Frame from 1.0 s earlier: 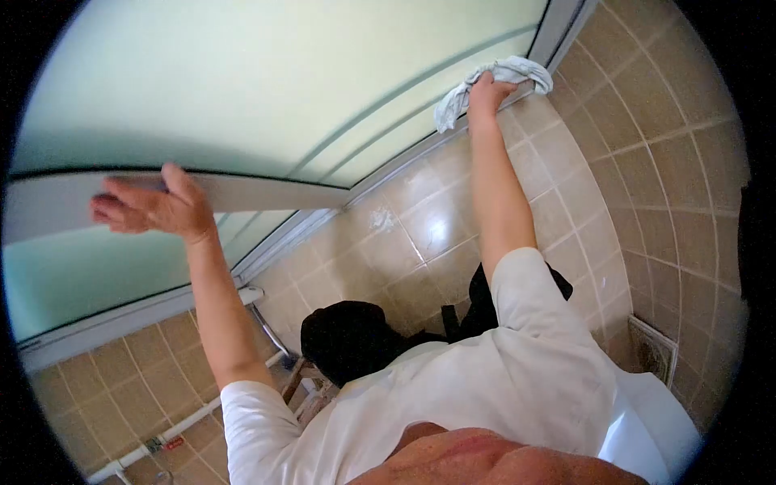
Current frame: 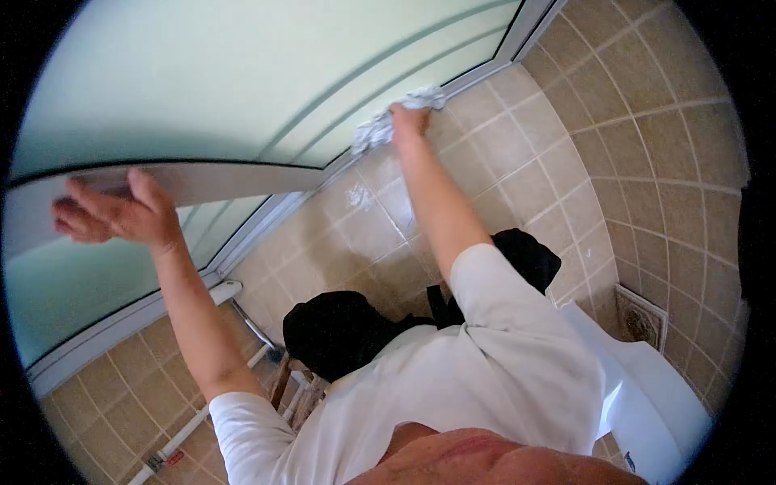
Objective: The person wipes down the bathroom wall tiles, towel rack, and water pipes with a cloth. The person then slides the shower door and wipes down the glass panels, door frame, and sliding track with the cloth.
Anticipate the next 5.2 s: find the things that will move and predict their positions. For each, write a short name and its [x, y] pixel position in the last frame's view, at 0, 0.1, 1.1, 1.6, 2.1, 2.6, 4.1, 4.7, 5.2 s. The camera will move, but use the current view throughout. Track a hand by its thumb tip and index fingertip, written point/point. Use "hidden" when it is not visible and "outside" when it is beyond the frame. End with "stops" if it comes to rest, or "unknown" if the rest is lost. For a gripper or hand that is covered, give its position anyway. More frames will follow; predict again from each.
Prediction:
white cleaning cloth: [394, 118] [400, 111] [375, 140] [584, 15] [588, 5] [528, 48] [427, 196] [443, 191] [447, 188]
frosted glass sliding shower door: [255, 79] [255, 79] [255, 79] [255, 79] [255, 79] [255, 79] outside [157, 42] [120, 110]
left hand: [135, 162]/[71, 171] [138, 166]/[82, 174] [127, 178]/[43, 205] [117, 195]/[43, 207] [142, 215]/[56, 243] [128, 223]/[62, 253] [159, 184]/[89, 199] [116, 283]/[75, 323] [106, 314]/[77, 336]
right hand: [392, 105]/[420, 102] [401, 98]/[430, 95] [346, 142]/[385, 127] [582, 15]/[607, 5] unknown

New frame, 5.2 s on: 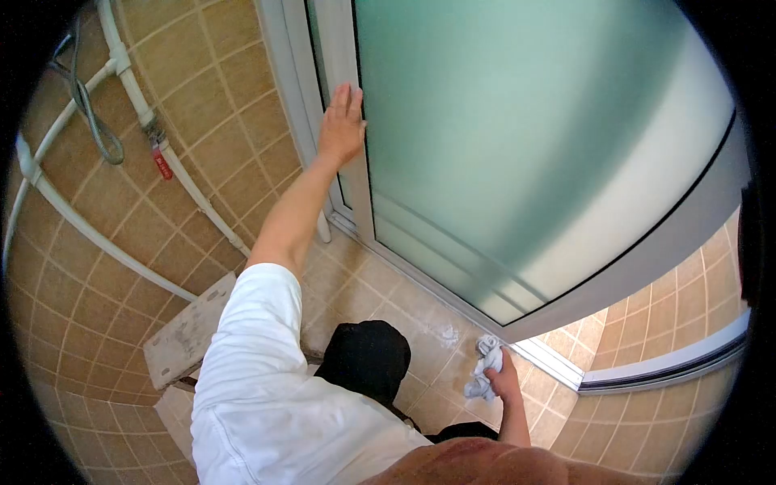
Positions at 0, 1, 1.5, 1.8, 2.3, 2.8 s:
white cleaning cloth: [482, 369] [486, 373] [554, 334] [671, 237] [562, 268] [504, 309]
frosted glass sliding shower door: [515, 158] [462, 145] [589, 179] stops
left hand: [364, 121]/[359, 89] [329, 103]/[316, 82] [617, 146]/[648, 109] [646, 131]/[676, 102] [638, 108]/[662, 71] [665, 166]/[678, 100]

